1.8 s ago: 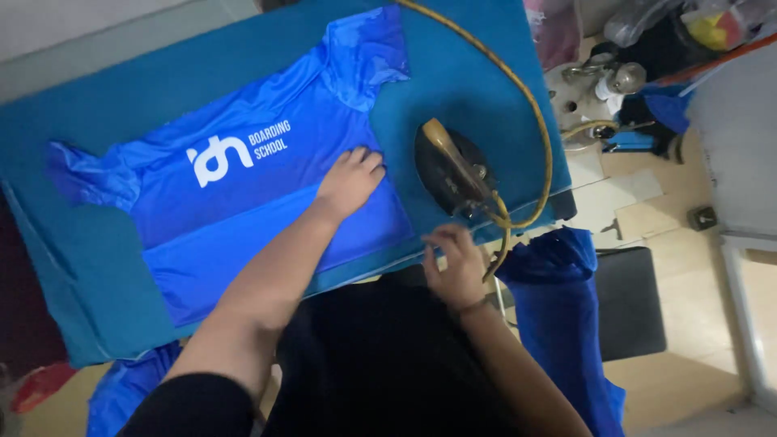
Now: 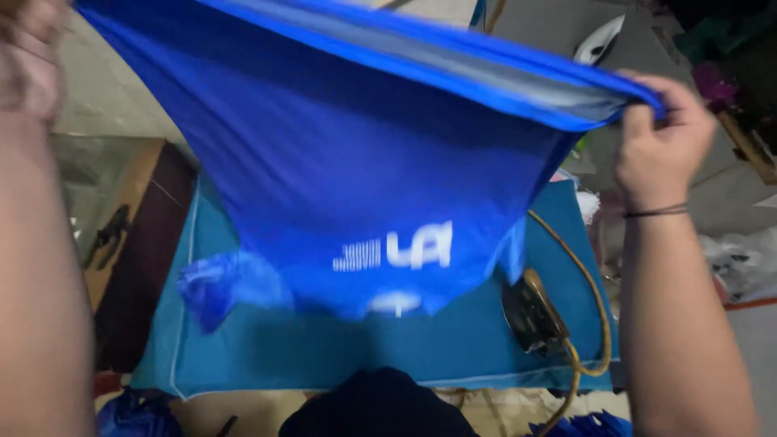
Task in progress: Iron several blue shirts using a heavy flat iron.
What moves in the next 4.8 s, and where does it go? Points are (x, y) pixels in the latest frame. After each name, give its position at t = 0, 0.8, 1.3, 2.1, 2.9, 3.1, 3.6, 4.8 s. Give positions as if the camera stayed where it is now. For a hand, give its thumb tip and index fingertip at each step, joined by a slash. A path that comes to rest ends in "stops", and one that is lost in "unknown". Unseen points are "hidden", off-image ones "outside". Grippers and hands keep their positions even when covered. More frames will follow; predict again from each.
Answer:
blue printed T-shirt: (376, 170) (382, 336) (393, 343) (379, 362) (366, 348) (370, 341) (352, 347) (390, 305)
left hand: (6, 402)/(29, 388) outside (292, 392)/(275, 389) (256, 412)/(247, 417) (213, 326)/(182, 330) (215, 331)/(192, 340) (194, 333)/(162, 336) (459, 311)/(463, 281)
right hand: (645, 106)/(634, 92) outside/(491, 427) outside (486, 407)/(502, 414) (515, 318)/(544, 306) (482, 327)/(508, 318) (509, 345)/(508, 339) (494, 332)/(519, 308)

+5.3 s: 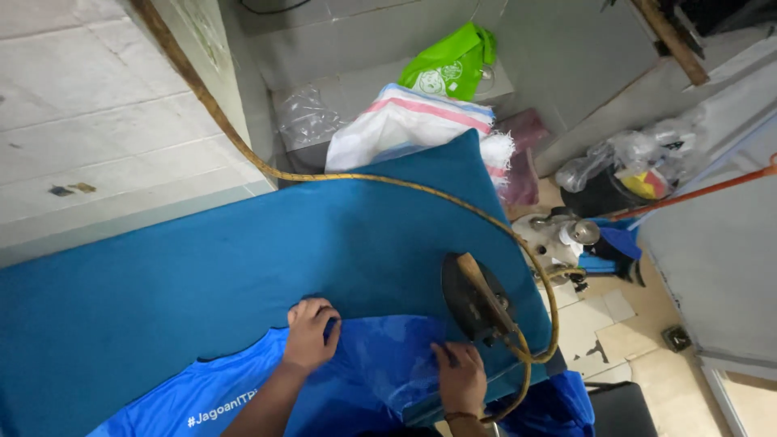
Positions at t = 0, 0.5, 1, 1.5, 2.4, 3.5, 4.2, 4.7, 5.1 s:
blue printed T-shirt: (249, 401) (300, 412) (302, 420) outside outside outside outside outside outside
heavy flat iron with wooden handle: (477, 299) (477, 299) (477, 299) (477, 299) (414, 340) (335, 365) (268, 414) (240, 432) outside
left hand: (339, 324)/(336, 319) (346, 327)/(339, 316) (348, 322)/(338, 317) (356, 325)/(344, 321) (351, 333)/(341, 327) (205, 413)/(193, 408) (193, 409)/(179, 410) outside outside
right hand: (436, 346)/(449, 345) (437, 350)/(444, 337) (430, 363)/(467, 329) (453, 340)/(467, 311) (429, 357)/(410, 337) (344, 392)/(347, 377) (271, 428)/(272, 420) outside outside

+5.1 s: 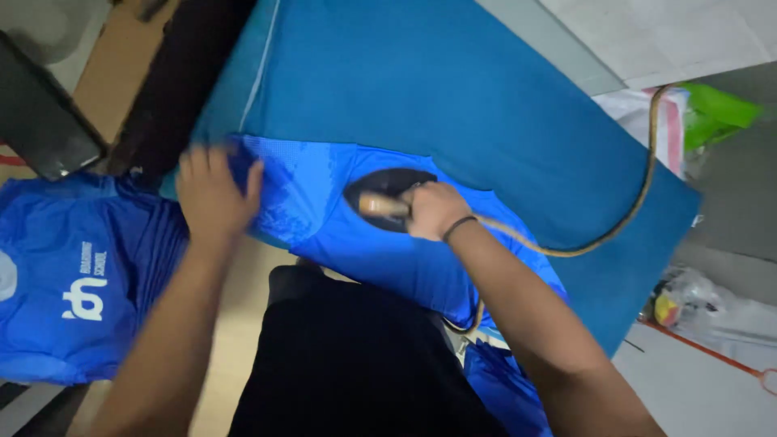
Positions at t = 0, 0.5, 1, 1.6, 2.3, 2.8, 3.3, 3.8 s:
blue printed T-shirt: (382, 249) (372, 245) (354, 237) (398, 253) (424, 235) (501, 169) (500, 166) (483, 161)
heavy flat iron with wooden handle: (391, 202) (344, 178) (286, 151) (473, 271) (599, 338) stops
left hand: (264, 169)/(234, 155) (252, 205)/(217, 195) (220, 207)/(186, 190) (299, 191)/(289, 145) (317, 117)/(298, 98) outside outside/(433, 4) (342, 188)/(320, 174)
right hand: (410, 216)/(413, 212) (347, 199)/(350, 194) (281, 167)/(293, 162) (489, 289)/(497, 275) (563, 301)/(581, 290) (711, 166)/(715, 165) (706, 157)/(696, 161) (542, 295)/(556, 300)

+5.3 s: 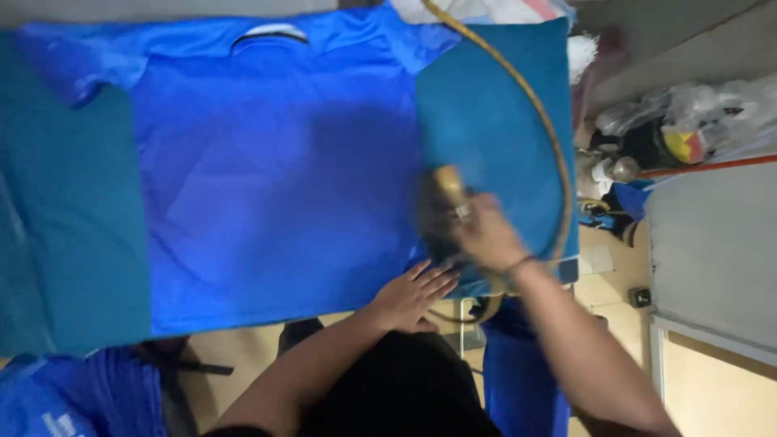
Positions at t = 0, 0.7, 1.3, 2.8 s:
heavy flat iron with wooden handle: (452, 218) (399, 176) (326, 282) (437, 203)
left hand: (440, 331)/(453, 280) (444, 323)/(462, 292) (183, 304)/(121, 300) (207, 316)/(164, 293)
right hand: (453, 222)/(466, 204) (402, 170)/(412, 168) (314, 301)/(318, 293) (438, 209)/(445, 206)

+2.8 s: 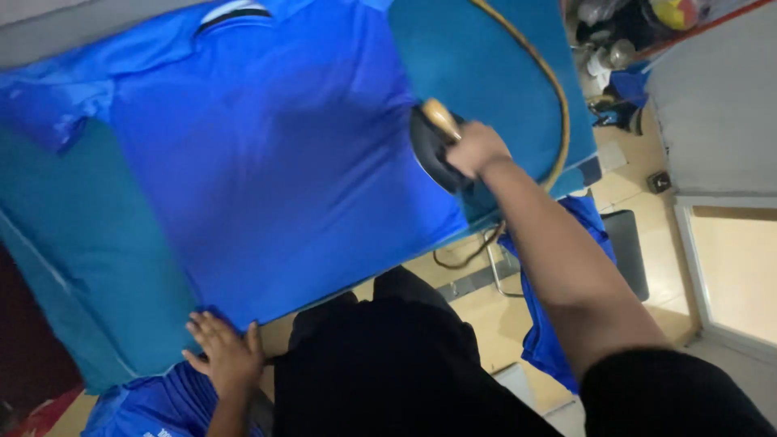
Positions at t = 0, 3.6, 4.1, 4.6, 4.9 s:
heavy flat iron with wooden handle: (444, 146) outside stops
blue printed T-shirt: (146, 415) (146, 415) (267, 436) outside outside
left hand: (253, 322)/(205, 312) (376, 239)/(369, 240) (288, 398)/(278, 413) (342, 357)/(341, 357) (482, 341)/(473, 327)

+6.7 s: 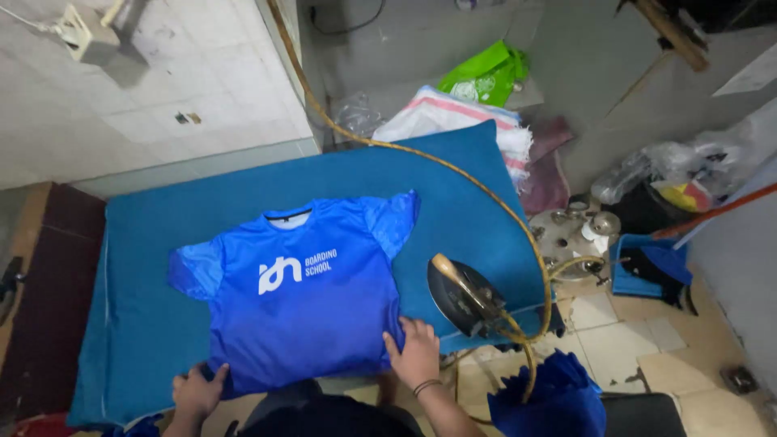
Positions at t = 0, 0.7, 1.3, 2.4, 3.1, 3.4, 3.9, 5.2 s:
blue printed T-shirt: (301, 291) (307, 313) (297, 334) (296, 342) (284, 352) (280, 354) (279, 362) (302, 322)
left hand: (228, 363)/(201, 361) (202, 406)/(205, 397) (180, 391)/(171, 382) (150, 385)/(157, 401) (127, 364)/(133, 362) (113, 368)/(125, 367) (95, 387)/(124, 369) (356, 274)/(352, 264)
right hand: (387, 333)/(403, 315) (421, 366)/(426, 367) (480, 326)/(502, 311) (421, 302)/(439, 312) (431, 289)/(436, 293) (434, 298)/(438, 285) (449, 319)/(460, 289) (420, 315)/(443, 280)

